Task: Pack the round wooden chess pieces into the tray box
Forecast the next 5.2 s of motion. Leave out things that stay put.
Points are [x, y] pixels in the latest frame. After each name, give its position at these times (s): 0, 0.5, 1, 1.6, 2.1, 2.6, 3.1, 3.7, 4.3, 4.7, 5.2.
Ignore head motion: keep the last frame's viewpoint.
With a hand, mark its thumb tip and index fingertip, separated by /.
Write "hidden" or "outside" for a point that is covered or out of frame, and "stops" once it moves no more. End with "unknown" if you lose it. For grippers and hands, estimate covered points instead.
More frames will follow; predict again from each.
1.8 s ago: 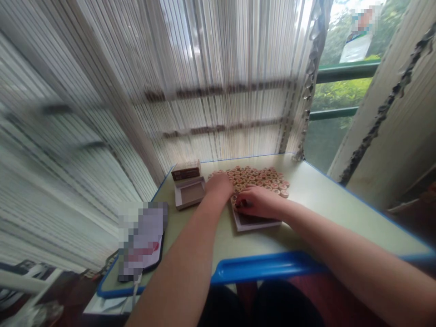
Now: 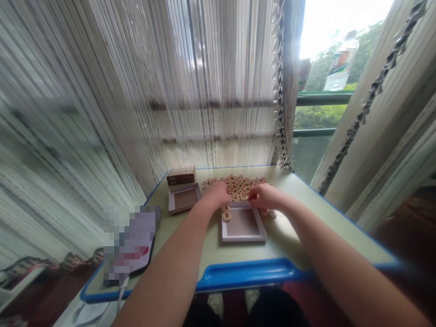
shallow white tray box: [243, 224] [243, 224] [243, 224] [243, 224] [246, 220] [252, 221] [253, 222] [253, 222] [253, 222] [253, 222] [248, 223]
round wooden chess piece: hidden hidden [249, 193] [247, 193] [244, 209] [243, 208] [233, 205] [234, 203] [232, 205] stops
left hand: [226, 200]/[229, 199] [226, 193]/[228, 193] [224, 194]/[223, 194] [224, 204]/[225, 207] [224, 202]/[225, 203] [228, 203]/[231, 204] [228, 206]/[229, 208] [229, 201]/[229, 208] [223, 188]/[220, 190] [222, 185]/[219, 185] [224, 192]/[227, 192]
right hand: [254, 201]/[251, 203] [248, 192]/[248, 193] [248, 193]/[245, 190] [244, 193]/[245, 190] [244, 215]/[241, 213] [246, 213]/[243, 211] [237, 212]/[233, 207] [237, 209]/[235, 207] [235, 209]/[233, 205] [243, 201]/[240, 200] [242, 205]/[235, 205]

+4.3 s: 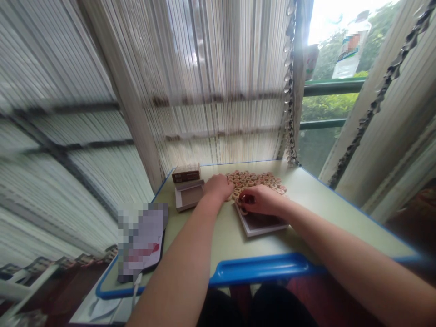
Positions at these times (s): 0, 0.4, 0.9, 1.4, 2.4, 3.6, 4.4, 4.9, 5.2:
round wooden chess piece: hidden hidden hidden hidden hidden [262, 188] [246, 208] [242, 211] [243, 210]
left hand: [230, 184]/[226, 187] [228, 182]/[226, 182] [231, 188]/[234, 188] [234, 184]/[236, 175] [235, 193]/[245, 194] [228, 189]/[227, 190] [228, 182]/[224, 184] stops
right hand: [243, 205]/[241, 201] [251, 196]/[247, 196] [250, 200]/[243, 201] [247, 189]/[246, 191] [251, 186]/[248, 188] [253, 191]/[248, 182] [250, 209]/[246, 206] [245, 215]/[237, 211] [243, 215]/[241, 212]

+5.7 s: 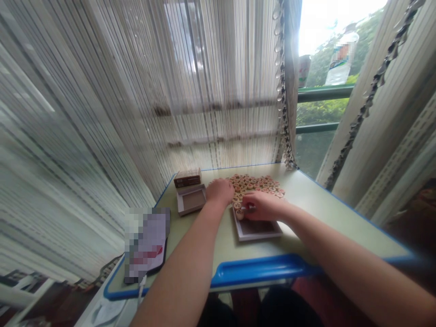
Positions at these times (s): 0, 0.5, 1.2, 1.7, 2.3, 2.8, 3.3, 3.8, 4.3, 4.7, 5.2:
round wooden chess piece: hidden hidden hidden hidden [255, 192] [252, 202] [250, 216] [244, 215] stops
left hand: [230, 184]/[227, 187] [235, 187]/[235, 189] [243, 195]/[239, 195] [241, 187]/[239, 187] [245, 182]/[241, 181] [234, 181]/[235, 180] [234, 186]/[237, 186] [235, 187]/[238, 187] [235, 187]/[238, 189] [233, 188]/[235, 189] [233, 189]/[234, 191]
right hand: [248, 214]/[248, 210] [252, 206]/[251, 206] [251, 202]/[248, 202] [251, 202]/[248, 202] [251, 195]/[246, 190] [251, 206]/[251, 201] [254, 216]/[254, 214] [249, 218]/[248, 219] [246, 220]/[247, 218] [246, 211]/[252, 211] [243, 211]/[245, 208]

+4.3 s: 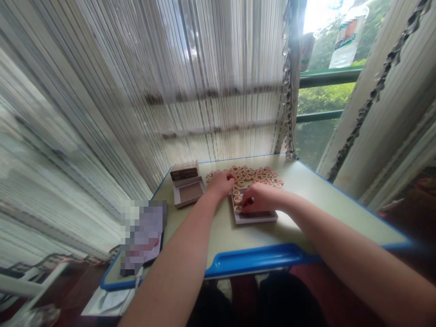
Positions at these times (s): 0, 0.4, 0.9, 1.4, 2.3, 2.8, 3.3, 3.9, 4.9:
left hand: [232, 179]/[235, 180] [230, 180]/[233, 181] [230, 181]/[231, 183] [230, 181]/[231, 184] [227, 182]/[233, 180] [223, 178]/[226, 176] [236, 186]/[237, 185] [232, 186]/[234, 184] [227, 185]/[228, 182]
right hand: [243, 211]/[245, 210] [243, 203]/[249, 202] [240, 202]/[242, 200] [239, 203]/[242, 200] [252, 180]/[248, 178] [247, 189]/[245, 187] [248, 191]/[243, 192] [252, 184]/[244, 181] [270, 176]/[271, 178]

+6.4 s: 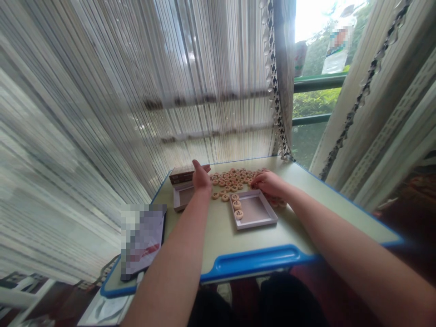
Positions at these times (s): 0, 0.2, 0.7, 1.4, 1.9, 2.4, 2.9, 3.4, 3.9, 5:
right hand: [258, 184]/[250, 187] [262, 183]/[251, 185] [260, 185]/[251, 186] [257, 185]/[250, 187] [251, 183]/[242, 182] unknown

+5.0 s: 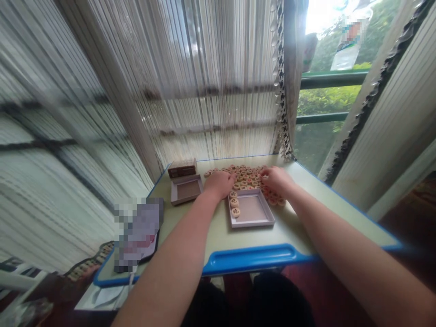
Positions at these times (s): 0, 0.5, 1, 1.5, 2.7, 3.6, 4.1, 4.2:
round wooden chess piece: hidden hidden hidden hidden [262, 179] [249, 203] stops
left hand: [236, 174]/[230, 184] [234, 176]/[230, 182] [231, 184]/[233, 187] [230, 184]/[230, 184] [231, 181]/[234, 182] [225, 172]/[228, 164] [225, 175]/[227, 172] [222, 182]/[223, 179]
right hand: [263, 177]/[260, 176] [250, 181]/[245, 182] [265, 179]/[261, 177] [273, 178]/[269, 177] [260, 182]/[259, 180] [252, 207]/[249, 204] stops

